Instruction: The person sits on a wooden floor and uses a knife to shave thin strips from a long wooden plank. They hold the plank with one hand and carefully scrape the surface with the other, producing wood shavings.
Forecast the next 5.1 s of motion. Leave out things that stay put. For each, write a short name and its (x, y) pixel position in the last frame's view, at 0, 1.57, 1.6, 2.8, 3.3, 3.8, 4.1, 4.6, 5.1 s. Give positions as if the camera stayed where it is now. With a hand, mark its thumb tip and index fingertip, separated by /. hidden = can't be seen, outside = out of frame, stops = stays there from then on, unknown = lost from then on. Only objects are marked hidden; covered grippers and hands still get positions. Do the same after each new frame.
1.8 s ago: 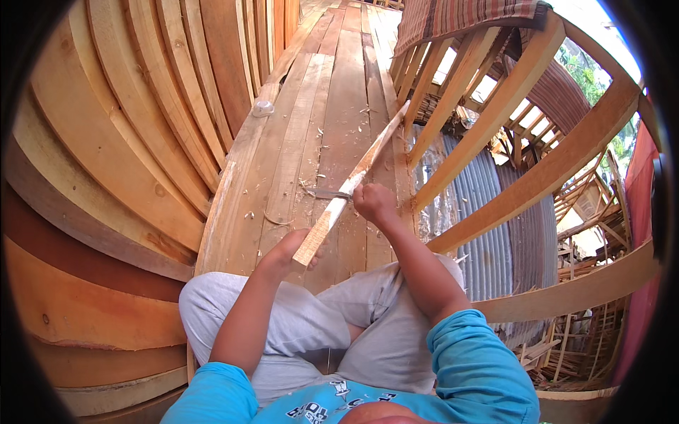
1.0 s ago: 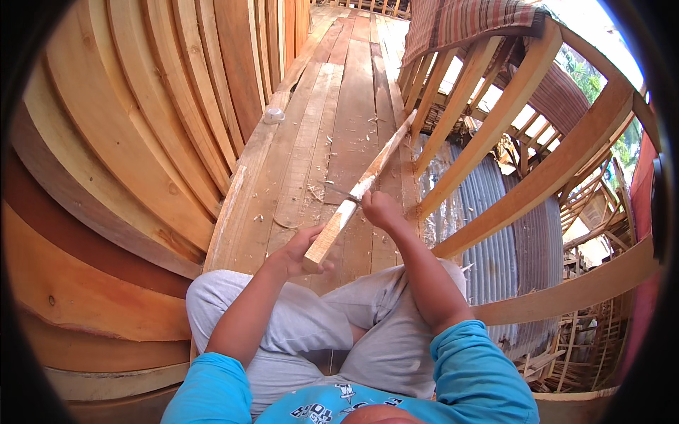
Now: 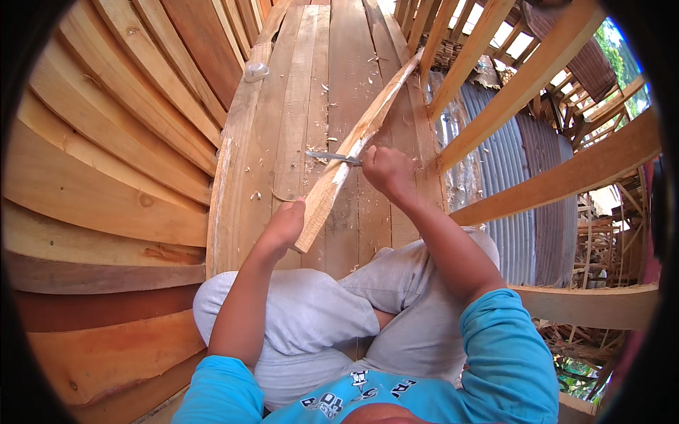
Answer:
long narrow wooden plank: (351, 148) (348, 150) (348, 150) (351, 146) (354, 146) (358, 136) stops
knife with dark handle: (344, 159) (327, 164) (325, 168) (344, 144) (351, 143) (354, 137) (369, 111) (373, 123) (359, 131)
right hand: (372, 148)/(378, 168) (360, 155)/(368, 170) (355, 159)/(364, 174) (373, 158)/(375, 158) (368, 167)/(374, 168) (379, 139)/(382, 150) (373, 127)/(380, 136) (381, 135)/(383, 134) (362, 136)/(377, 154)

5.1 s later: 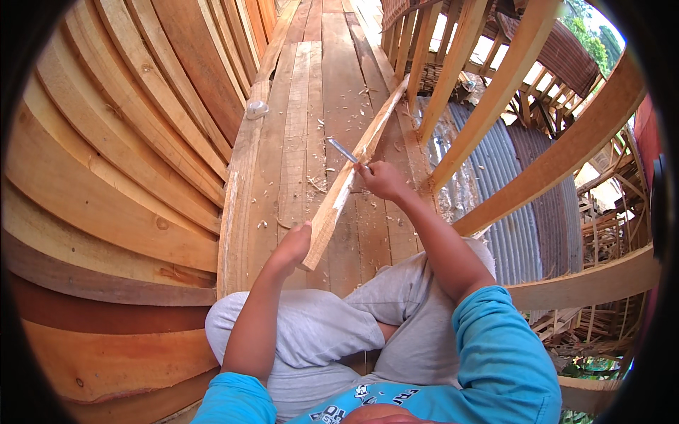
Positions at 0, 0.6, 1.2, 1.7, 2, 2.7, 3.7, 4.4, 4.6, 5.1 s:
long narrow wooden plank: (352, 167) (351, 171) (345, 170) stops
knife with dark handle: (353, 160) (356, 181) (382, 148) (383, 164) (376, 197) (384, 195) (405, 208) (392, 194) (351, 205) (342, 179)
left hand: (307, 223)/(313, 232) (305, 227)/(311, 237) (298, 219)/(307, 233) (296, 217)/(305, 231) (294, 214)/(304, 229) (296, 216)/(304, 229) (299, 219)/(307, 231) (296, 220)/(305, 230) (300, 220)/(310, 233) (296, 225)/(304, 236)
right hand: (356, 164)/(372, 180) (360, 184)/(379, 193) (384, 146)/(390, 168) (389, 170)/(387, 183) (383, 208)/(387, 202) (381, 207)/(384, 200) (405, 222)/(404, 203) (391, 218)/(394, 202) (360, 210)/(354, 195) (350, 194)/(349, 188)

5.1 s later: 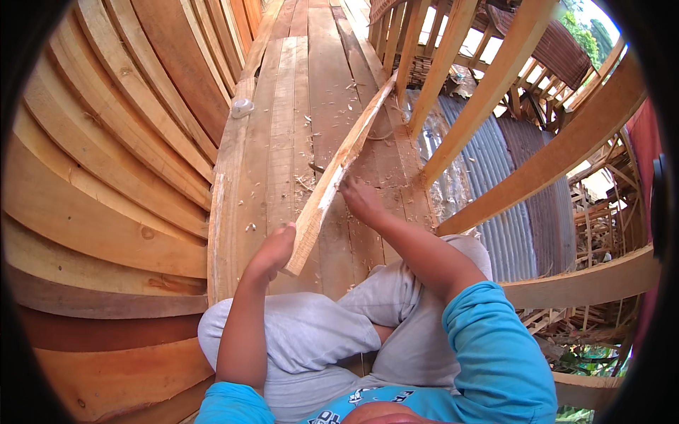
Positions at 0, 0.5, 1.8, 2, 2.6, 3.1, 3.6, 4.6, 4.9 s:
long narrow wooden plank: (336, 170) (338, 168) (343, 168) (341, 167) (334, 161) (328, 164) (340, 161) (345, 170) (357, 170)
knife with dark handle: (337, 177) (376, 157) (379, 158) (389, 156) (337, 180) (337, 180) (365, 185) (394, 178) (399, 196)
left hand: (290, 224)/(298, 235) (292, 226)/(301, 239) (297, 224)/(307, 238) (296, 223)/(307, 237) (302, 213)/(321, 229) (294, 213)/(307, 226) (298, 216)/(309, 230) (296, 229)/(311, 245) (311, 235)/(322, 248)
right hand: (345, 191)/(344, 184) (377, 176)/(376, 162) (384, 174)/(383, 158) (394, 177)/(398, 159) (316, 179)/(309, 170) (342, 192)/(342, 184) (374, 177)/(383, 174) (359, 163)/(361, 179) (334, 174)/(336, 182)

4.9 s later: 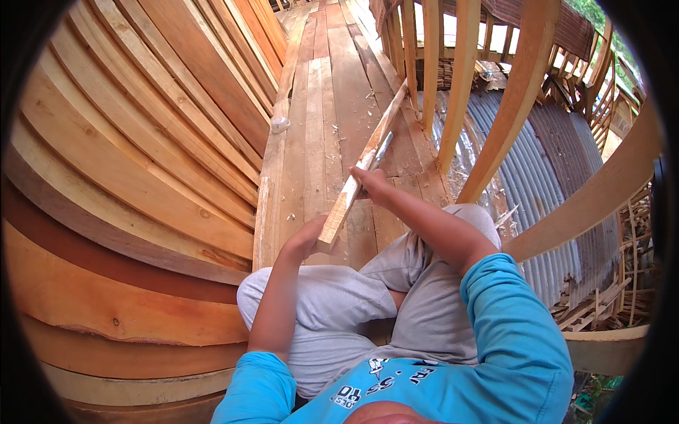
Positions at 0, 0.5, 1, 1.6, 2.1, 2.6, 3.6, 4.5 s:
long narrow wooden plank: (365, 161) (364, 163) (367, 176) stops
knife with dark handle: (376, 162) (375, 166) (359, 183) (341, 193) (340, 201) (339, 206) (344, 204) (344, 202)
left hand: (330, 213)/(341, 226) (321, 210)/(339, 222) (222, 318)/(233, 310) (277, 387)/(280, 385) (300, 409)/(303, 405) (299, 406)/(301, 401) outside/(297, 406) (307, 423)/(297, 407)
right hand: (348, 168)/(353, 176) (348, 173)/(354, 181) (351, 184)/(359, 190) (359, 183)/(366, 188) (360, 182)/(369, 186) stops

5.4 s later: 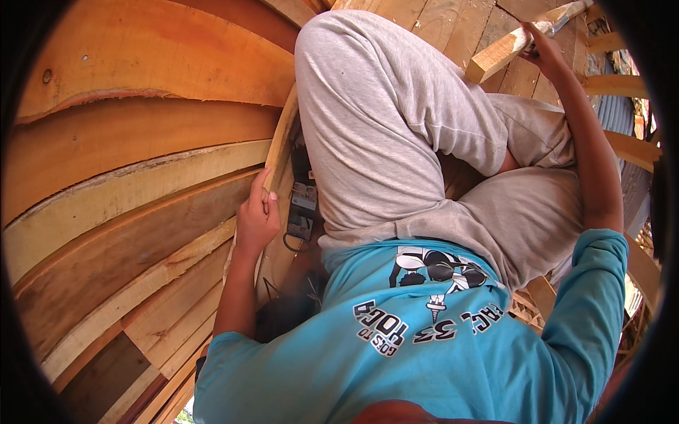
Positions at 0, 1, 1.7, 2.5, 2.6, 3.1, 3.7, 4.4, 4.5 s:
long narrow wooden plank: (535, 30) (538, 20) (554, 22) (543, 11) (544, 11) (546, 14) (542, 13) (548, 21) (551, 26)
knife with dark handle: (552, 30) (557, 23) (553, 19) (520, 12) (521, 14) (535, 10) (526, 10) (539, 5) (548, 8)
right hand: (522, 22)/(522, 32) (522, 11)/(519, 21) (536, 13)/(531, 32) (547, 23)/(545, 46) (552, 25)/(550, 44) (562, 24)/(560, 41) (556, 25)/(552, 39) (565, 23)/(560, 38) (570, 23)/(565, 40)

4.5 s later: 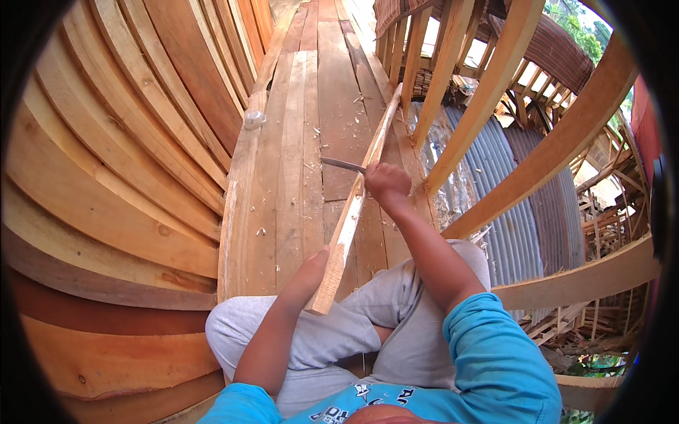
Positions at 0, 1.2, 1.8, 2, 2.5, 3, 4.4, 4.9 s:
long narrow wooden plank: (358, 194) (347, 195) (344, 193) (343, 194) (347, 190) (346, 191) (339, 190) (337, 189)
knife with dark handle: (353, 167) (341, 183) (349, 178) (344, 179) (364, 165) (361, 162) (318, 216) (316, 209)
left hand: (326, 245)/(338, 258) (313, 247)/(331, 261) (308, 242)/(328, 259) (308, 242)/(327, 258) (308, 239)/(327, 255) (309, 241)/(327, 256) (303, 242)/(326, 244) (303, 241)/(326, 249)
right hand: (375, 163)/(382, 178) (345, 185)/(372, 201) (348, 185)/(371, 200) (350, 183)/(366, 204) (368, 167)/(372, 189) (356, 176)/(366, 179) (346, 202)/(358, 219) (349, 195)/(359, 212)

